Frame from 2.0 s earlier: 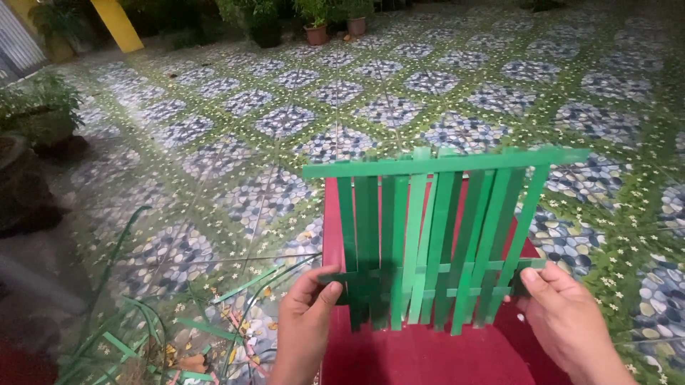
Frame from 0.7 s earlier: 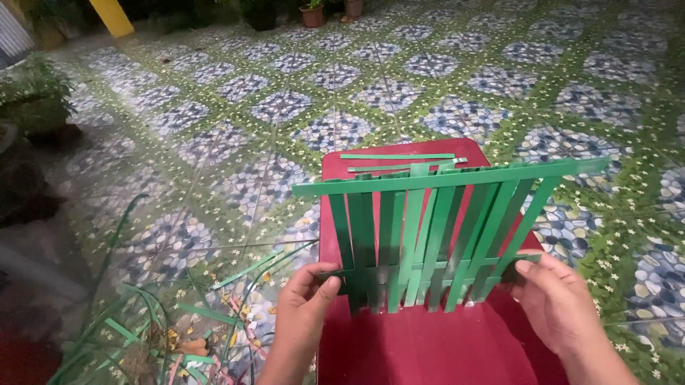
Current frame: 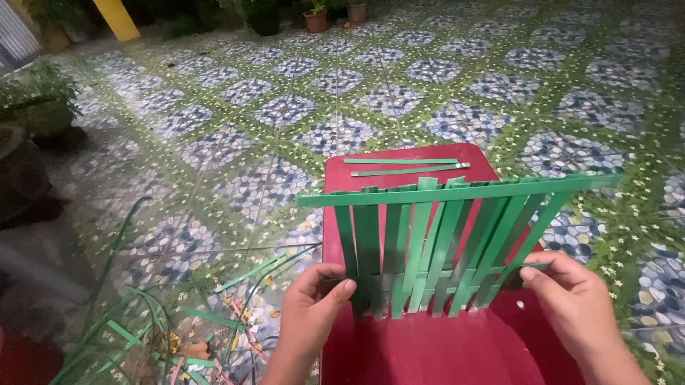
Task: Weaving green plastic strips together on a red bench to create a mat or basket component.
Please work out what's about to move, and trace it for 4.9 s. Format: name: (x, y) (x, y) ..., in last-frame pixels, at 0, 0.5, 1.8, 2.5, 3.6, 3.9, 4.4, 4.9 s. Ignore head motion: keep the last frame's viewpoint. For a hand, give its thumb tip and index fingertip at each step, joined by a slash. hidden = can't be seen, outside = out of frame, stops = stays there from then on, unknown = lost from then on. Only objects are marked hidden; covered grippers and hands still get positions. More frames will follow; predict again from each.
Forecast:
left hand: (352, 284)/(347, 274) (360, 275)/(361, 265) (365, 234)/(364, 241) (372, 235)/(363, 244) (374, 231)/(371, 224) (371, 231)/(350, 248) (382, 239)/(369, 217) (383, 239)/(371, 224)
right hand: (527, 273)/(524, 264) (522, 271)/(527, 257) (515, 267)/(519, 278) (520, 266)/(524, 270) (515, 266)/(516, 276) stops

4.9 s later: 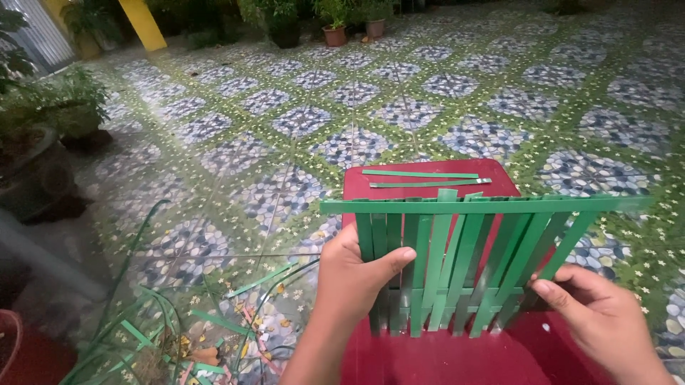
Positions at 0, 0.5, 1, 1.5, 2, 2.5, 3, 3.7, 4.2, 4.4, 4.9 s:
left hand: (411, 252)/(398, 236) (408, 251)/(399, 234) (339, 218)/(290, 185) (448, 221)/(449, 181) (435, 215)/(445, 181) (477, 188)/(470, 194) (479, 188)/(454, 197) (467, 190)/(467, 205) (495, 184)/(492, 195) (495, 186)/(491, 197) (481, 200)/(507, 188)
right hand: (540, 286)/(546, 298) (541, 286)/(548, 291) (537, 286)/(543, 294) (533, 286)/(535, 290) (534, 284)/(533, 287) (533, 286)/(534, 289) (532, 285)/(531, 287) (531, 286)/(529, 289) (530, 288)/(530, 287) (526, 295)/(521, 281) (526, 292)/(521, 284)

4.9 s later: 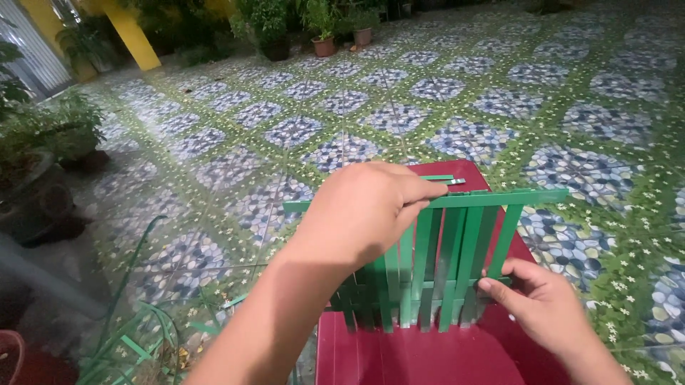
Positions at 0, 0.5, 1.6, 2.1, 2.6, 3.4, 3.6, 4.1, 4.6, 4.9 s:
left hand: (418, 202)/(442, 190) (419, 194)/(433, 192) (421, 190)/(427, 184) (443, 201)/(448, 188) (442, 196)/(458, 185) (487, 181)/(462, 204) (498, 180)/(468, 208) (485, 179)/(453, 207) (472, 183)/(468, 186) (468, 191)/(467, 192)

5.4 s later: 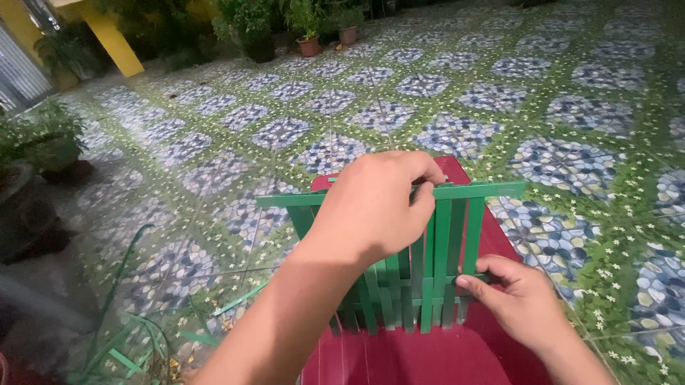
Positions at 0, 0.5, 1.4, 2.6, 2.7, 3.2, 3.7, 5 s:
left hand: (424, 183)/(437, 182) (423, 205)/(422, 147) (419, 210)/(409, 206) (456, 201)/(445, 193) (461, 204)/(446, 198) (463, 208)/(440, 216) stops
right hand: (463, 282)/(466, 279) (462, 281)/(462, 277) (458, 278)/(456, 277) (458, 280)/(457, 282) (459, 278)/(455, 277) (461, 278)/(452, 269) (455, 291)/(454, 278) (453, 316)/(454, 295)

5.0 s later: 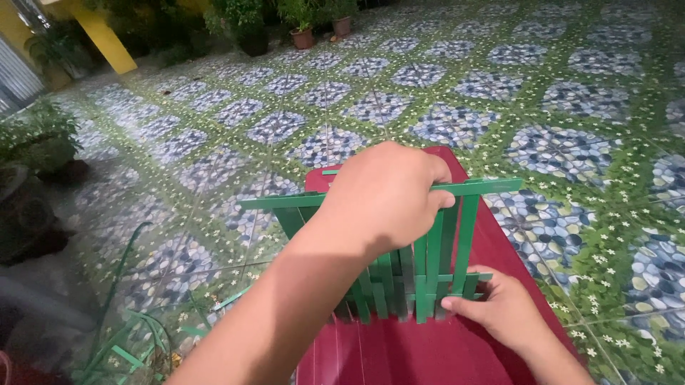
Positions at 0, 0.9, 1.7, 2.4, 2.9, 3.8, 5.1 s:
woven green plastic strip panel: (387, 256) (386, 254) (388, 254) (387, 250) (389, 252) (390, 249) (393, 291)
left hand: (447, 194)/(424, 205) (442, 192)/(412, 206) (445, 192)/(411, 205) (408, 184)/(382, 182) (411, 203)/(372, 195) (299, 261)/(304, 248) (317, 288)/(319, 275)
right hand: (444, 303)/(446, 282) (470, 274)/(465, 264) (475, 255)/(466, 250) (475, 258)/(469, 250) (475, 259)/(468, 251) (485, 257)/(479, 250) (470, 270)/(462, 256)

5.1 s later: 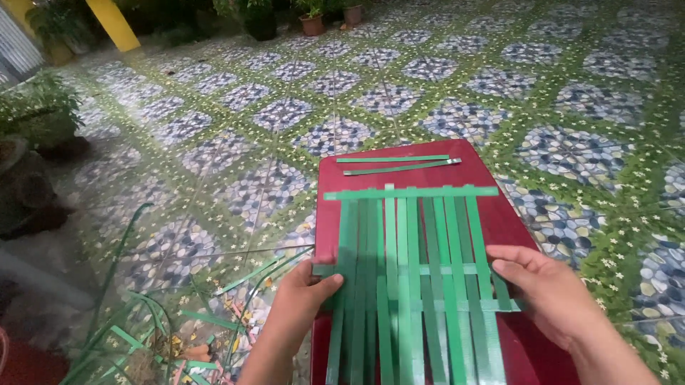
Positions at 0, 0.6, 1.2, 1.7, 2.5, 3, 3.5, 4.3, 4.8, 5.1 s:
woven green plastic strip panel: (415, 283) (417, 281) (418, 241) (422, 236) (422, 238) (421, 237) (423, 234) (424, 236) (419, 249) (417, 269)
left hand: (338, 276)/(338, 263) (292, 296)/(326, 255) (322, 262)/(326, 274) (328, 263)/(330, 261) (310, 247)/(320, 243) (318, 261)/(322, 261) (325, 277)/(331, 277) (337, 283)/(339, 274) (350, 282)/(350, 265) (353, 288)/(341, 256)
right hand: (496, 266)/(487, 251) (524, 291)/(505, 242) (523, 248)/(523, 263) (526, 248)/(523, 256) (541, 231)/(534, 226) (532, 243)/(525, 238) (520, 262)/(517, 258) (515, 269)/(511, 268) (498, 280)/(501, 275) (490, 282)/(487, 272)

